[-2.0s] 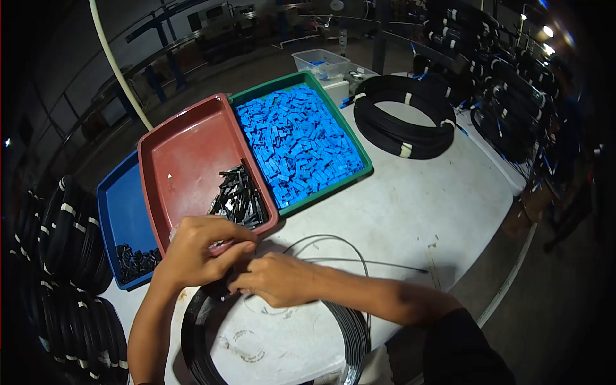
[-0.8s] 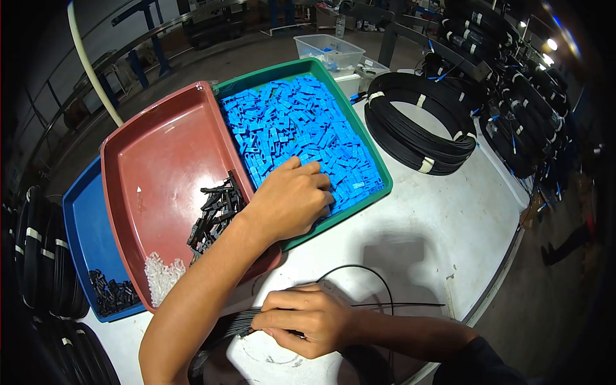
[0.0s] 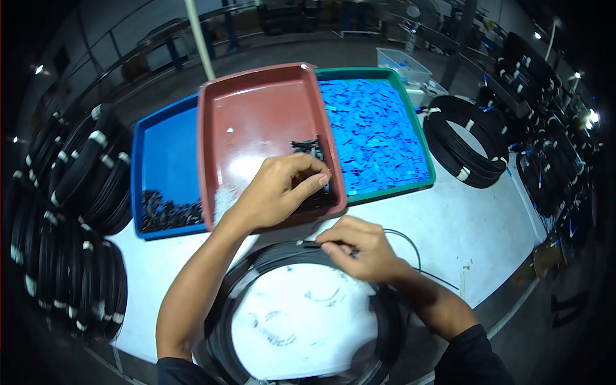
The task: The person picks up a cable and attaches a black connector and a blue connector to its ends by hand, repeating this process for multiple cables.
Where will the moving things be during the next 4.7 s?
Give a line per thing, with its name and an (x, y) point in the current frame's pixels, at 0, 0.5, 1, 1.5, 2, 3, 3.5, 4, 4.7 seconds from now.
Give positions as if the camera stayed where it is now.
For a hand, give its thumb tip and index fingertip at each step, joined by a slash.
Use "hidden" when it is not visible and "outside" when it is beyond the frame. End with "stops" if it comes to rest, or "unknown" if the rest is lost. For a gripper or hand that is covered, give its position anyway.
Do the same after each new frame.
coiled black cable: (304, 320) (295, 341) stops
blue connector housing: hidden hidden hidden hidden hidden hidden hidden (262, 249) (275, 262)
black connector: (311, 244) (290, 258) (293, 262) (295, 267) (295, 269) (294, 266) (293, 266) (298, 260) (299, 263)
left hand: (326, 180)/(323, 179) (271, 255)/(270, 251) (281, 264)/(283, 254) (281, 268)/(284, 260) (284, 273)/(284, 265) (281, 270)/(283, 262) (281, 270)/(283, 261) (261, 253)/(263, 243) (281, 268)/(272, 257)
right hand: (327, 248)/(321, 241) (312, 261)/(302, 254) (312, 269)/(301, 261) (312, 275)/(298, 266) (313, 278)/(299, 270) (316, 278)/(299, 269) (316, 278)/(298, 269) (314, 265)/(309, 256) (314, 264)/(311, 255)

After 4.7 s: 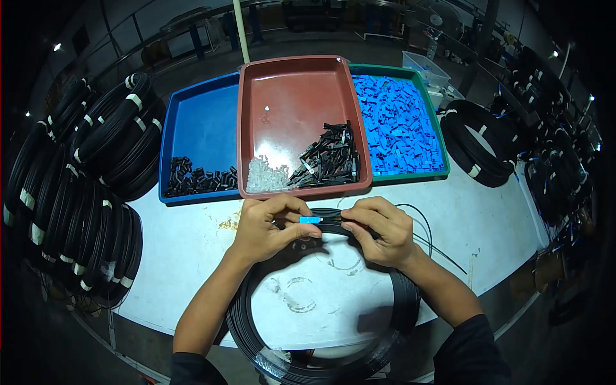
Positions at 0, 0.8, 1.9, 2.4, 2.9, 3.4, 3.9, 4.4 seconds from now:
blue connector housing: (310, 220) (320, 220) (323, 229) (324, 228) (325, 228) (328, 224) (303, 232) (306, 233)
black connector: (334, 220) (334, 220) (335, 228) (333, 227) (330, 228) (333, 224) (325, 232) (327, 231)
left hand: (316, 225)/(308, 215) (320, 225)/(319, 211) (329, 235)/(312, 219) (323, 233)/(312, 221) (319, 234)/(317, 226) (326, 232)/(328, 224) (320, 239)/(319, 229) (324, 235)/(325, 228)
right hand: (347, 224)/(346, 213) (341, 227)/(343, 215) (338, 228)/(336, 221) (340, 229)/(337, 220) (332, 230)/(334, 220) (346, 237)/(340, 228) (340, 240)/(342, 235) (344, 241)/(344, 237)

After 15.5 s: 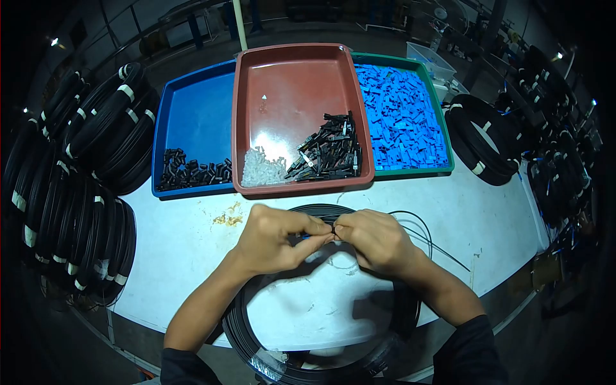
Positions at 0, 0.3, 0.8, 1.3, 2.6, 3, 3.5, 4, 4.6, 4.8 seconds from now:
left hand: (322, 238)/(323, 227) (321, 246)/(324, 242) (324, 243)/(324, 240) (327, 241)/(327, 233) (325, 243)/(323, 240) (327, 237)/(326, 229) (319, 240)/(318, 239) (324, 237)/(326, 232) stops

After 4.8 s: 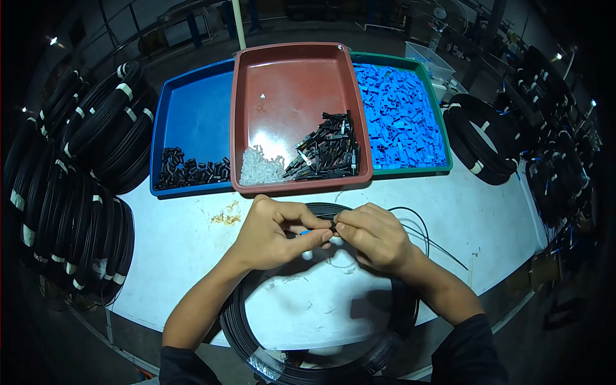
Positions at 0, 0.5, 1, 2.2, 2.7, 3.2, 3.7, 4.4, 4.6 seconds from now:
left hand: (324, 234)/(324, 229) (317, 236)/(318, 232) (321, 242)/(322, 237) (324, 243)/(323, 237) (326, 245)/(324, 233) (321, 236)/(318, 236) (313, 247)/(312, 240) (314, 245)/(310, 239) (324, 238)/(318, 233)
right hand: (341, 238)/(348, 234) (341, 229)/(339, 226) (348, 232)/(347, 232) (347, 232)/(350, 235) (345, 239)/(347, 236) (344, 231)/(344, 230) (340, 230)/(336, 229) (344, 232)/(339, 229) (341, 240)/(348, 239)

